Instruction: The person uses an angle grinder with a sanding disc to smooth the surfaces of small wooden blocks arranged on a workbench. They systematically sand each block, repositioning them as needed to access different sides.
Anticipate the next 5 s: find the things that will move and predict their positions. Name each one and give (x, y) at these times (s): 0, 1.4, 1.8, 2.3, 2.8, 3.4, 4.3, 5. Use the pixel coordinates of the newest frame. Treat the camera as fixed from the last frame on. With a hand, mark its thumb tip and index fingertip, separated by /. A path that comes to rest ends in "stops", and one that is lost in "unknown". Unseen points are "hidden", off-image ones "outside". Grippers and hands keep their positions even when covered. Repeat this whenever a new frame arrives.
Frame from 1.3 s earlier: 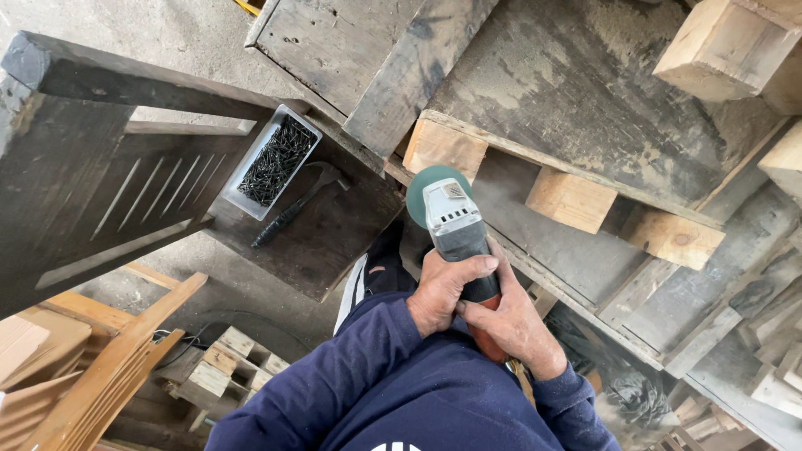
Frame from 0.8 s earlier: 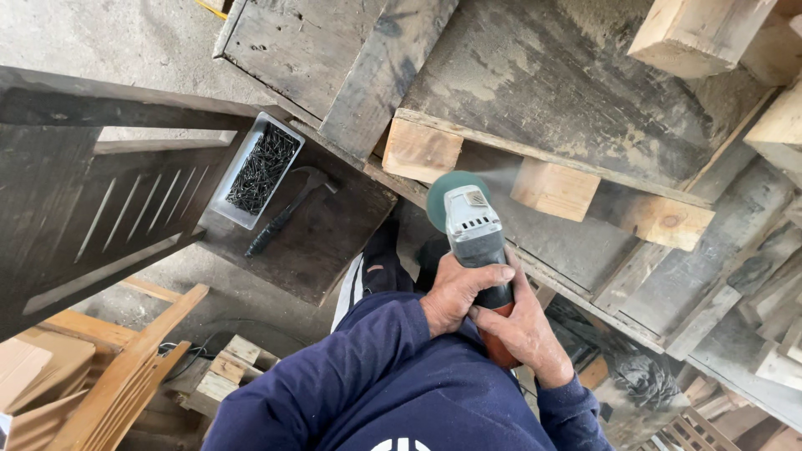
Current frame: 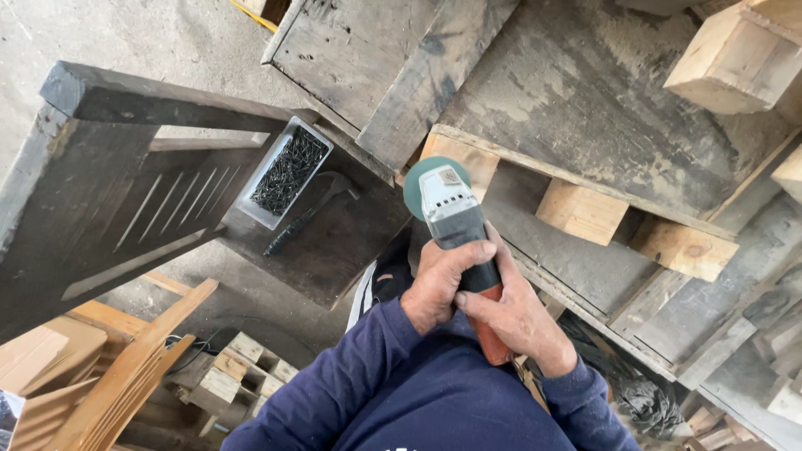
angle grinder with green sanding disc: (460, 236) (468, 240) (482, 251) (531, 259) (456, 213) (486, 233) (466, 212) (503, 222)
left hand: (484, 245)/(485, 233) (489, 254)/(491, 241) (507, 263)/(506, 248) (551, 281)/(550, 270) (478, 225)/(479, 211) (509, 247)/(510, 235) (490, 225)/(490, 215) (527, 237)/(527, 226)
right hand: (457, 297)/(481, 218) (465, 304)/(493, 228) (480, 311)/(511, 237) (514, 317)/(554, 258) (454, 279)/(484, 200) (478, 291)/(510, 220) (461, 274)/(495, 201) (495, 281)/(529, 216)

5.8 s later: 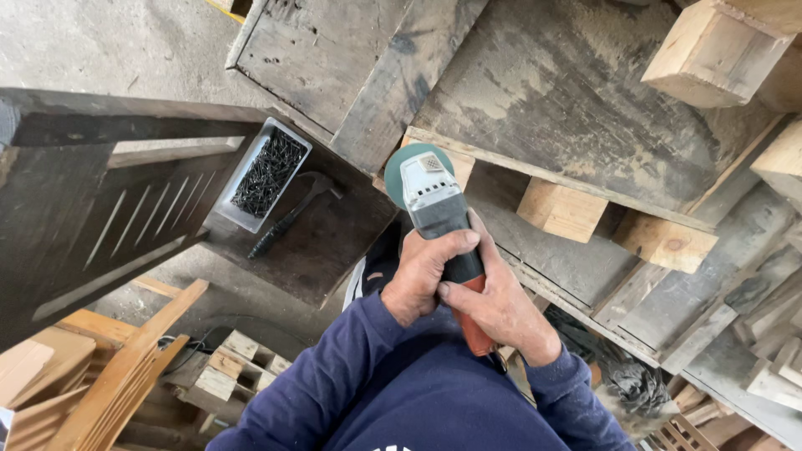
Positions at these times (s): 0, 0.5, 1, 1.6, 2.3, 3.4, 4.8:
angle grinder with green sanding disc: (444, 224) (466, 245) (481, 260) (489, 235) (476, 223) (451, 239) (559, 314)
left hand: (469, 238)/(471, 225) (492, 261)/(493, 247) (510, 269)/(508, 253) (513, 256)/(513, 243) (499, 247)/(499, 237) (476, 263)/(477, 249) (583, 334)/(576, 315)
right hand: (442, 292)/(468, 212) (465, 307)/(494, 232) (476, 315)/(505, 241) (481, 300)/(514, 230) (471, 290)/(501, 218) (460, 314)/(480, 234) (541, 361)/(585, 302)

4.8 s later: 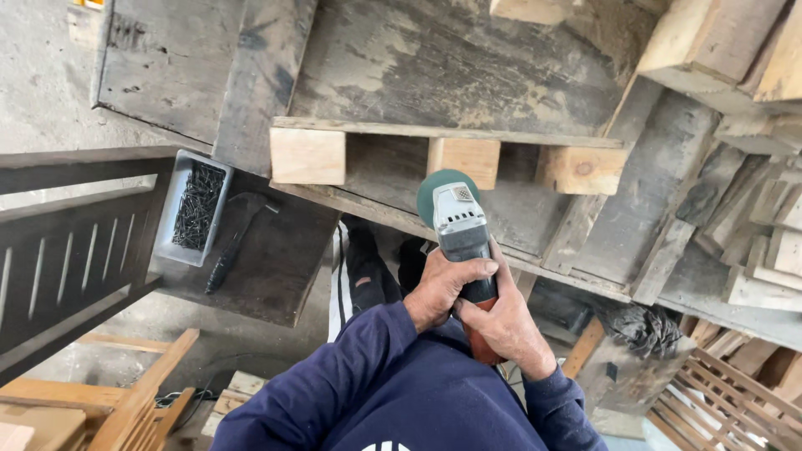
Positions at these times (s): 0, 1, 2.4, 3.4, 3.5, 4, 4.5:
angle grinder with green sanding disc: (466, 251) (480, 239) (508, 226) (488, 231) (489, 210) (471, 212) (474, 234)
left hand: (490, 263)/(488, 248) (506, 256)/(505, 247) (530, 242)/(528, 235) (515, 231)/(512, 221) (513, 229)/(509, 224) (496, 229)/(495, 221) (499, 229)/(498, 218)
right hand: (456, 301)/(490, 232) (476, 298)/(503, 235) (502, 281)/(526, 221) (481, 272)/(508, 205) (481, 268)/(503, 216) (470, 274)/(494, 210) (470, 273)/(493, 204)

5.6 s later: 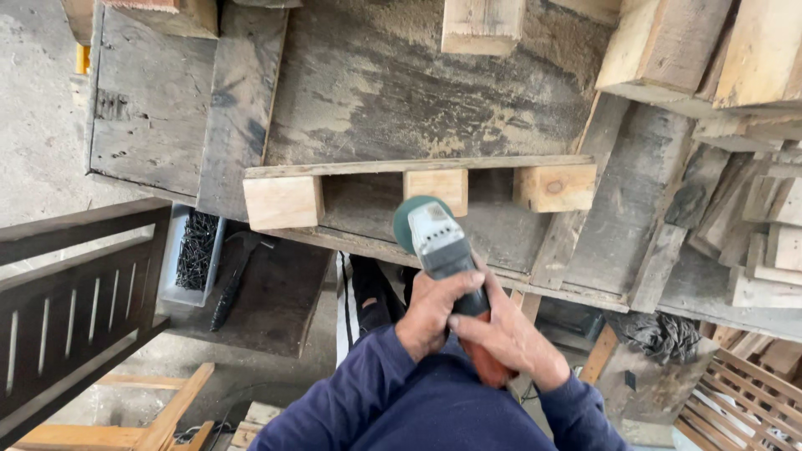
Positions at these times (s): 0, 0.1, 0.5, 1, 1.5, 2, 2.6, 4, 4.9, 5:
angle grinder with green sanding disc: (450, 266) (448, 248) (490, 273) (504, 243) (506, 250) (511, 261) (504, 256) (508, 275) (510, 267) (509, 258)
left hand: (475, 271)/(474, 259) (472, 267)/(471, 259) (520, 287)/(514, 283) (536, 251)/(527, 251) (538, 263)/(529, 262) (544, 270)/(534, 269) (536, 269)/(525, 262) (540, 286)/(534, 284) (540, 272)/(531, 267) (540, 269)/(532, 266)
right hand: (450, 317)/(467, 244) (455, 310)/(474, 242) (485, 321)/(494, 287) (515, 280)/(502, 254) (520, 291)/(503, 264) (523, 299)/(505, 278) (517, 295)/(501, 271) (516, 308)/(503, 286) (521, 300)/(510, 273) (520, 297)/(509, 271)

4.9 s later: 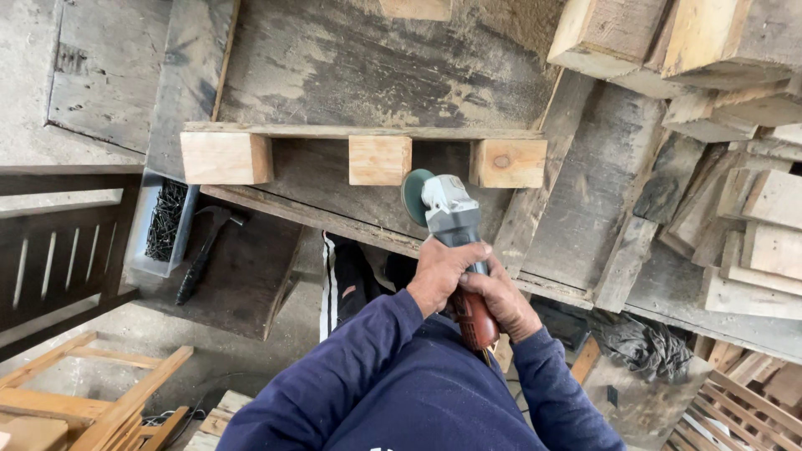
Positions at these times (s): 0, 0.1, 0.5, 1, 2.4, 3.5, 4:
angle grinder with green sanding disc: (456, 238) (455, 229) (456, 231) (453, 215) (449, 236) (451, 229) (447, 243)
left hand: (483, 241)/(476, 237) (483, 238)/(478, 236) (483, 243)/(477, 238) (479, 225)/(473, 223) (475, 247)/(470, 241) (476, 245)/(471, 242) (474, 262)/(468, 253)
right hand: (465, 272)/(462, 248) (464, 269)/(460, 245) (464, 273)/(458, 249) (462, 256)/(455, 234) (453, 276)/(453, 252) (460, 274)/(451, 254) (449, 291)/(445, 267)

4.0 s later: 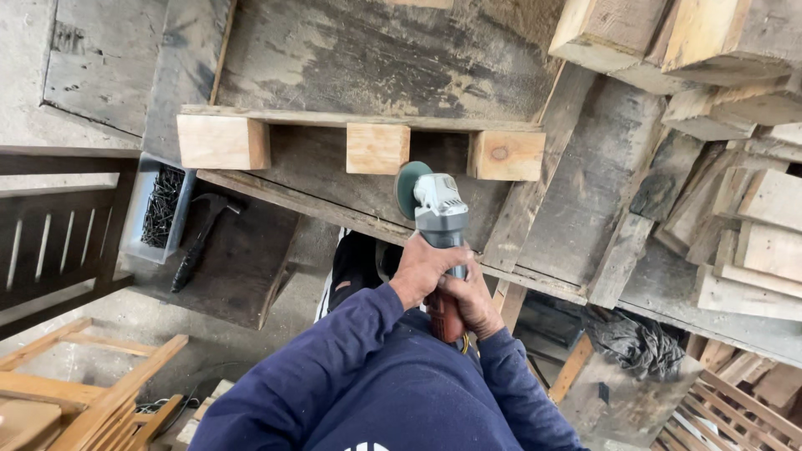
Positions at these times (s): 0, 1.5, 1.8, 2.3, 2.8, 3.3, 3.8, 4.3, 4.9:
angle grinder with green sanding disc: (441, 236) (401, 233) (376, 218) (384, 218) (468, 222) (514, 206) (509, 197) (507, 213) (511, 204)
left hand: (467, 254)/(461, 246) (419, 247)/(422, 234) (395, 233)/(401, 226) (403, 233)/(409, 225) (485, 239)/(486, 230) (533, 224)/(531, 221) (529, 216)/(528, 211) (533, 224)/(531, 218) (533, 223)/(531, 219)
right hand: (442, 283)/(439, 260) (390, 281)/(428, 221) (365, 272)/(404, 213) (368, 265)/(407, 212) (451, 270)/(489, 223) (505, 252)/(531, 209) (504, 247)/(528, 200) (503, 254)/(524, 208) (505, 254)/(533, 208)

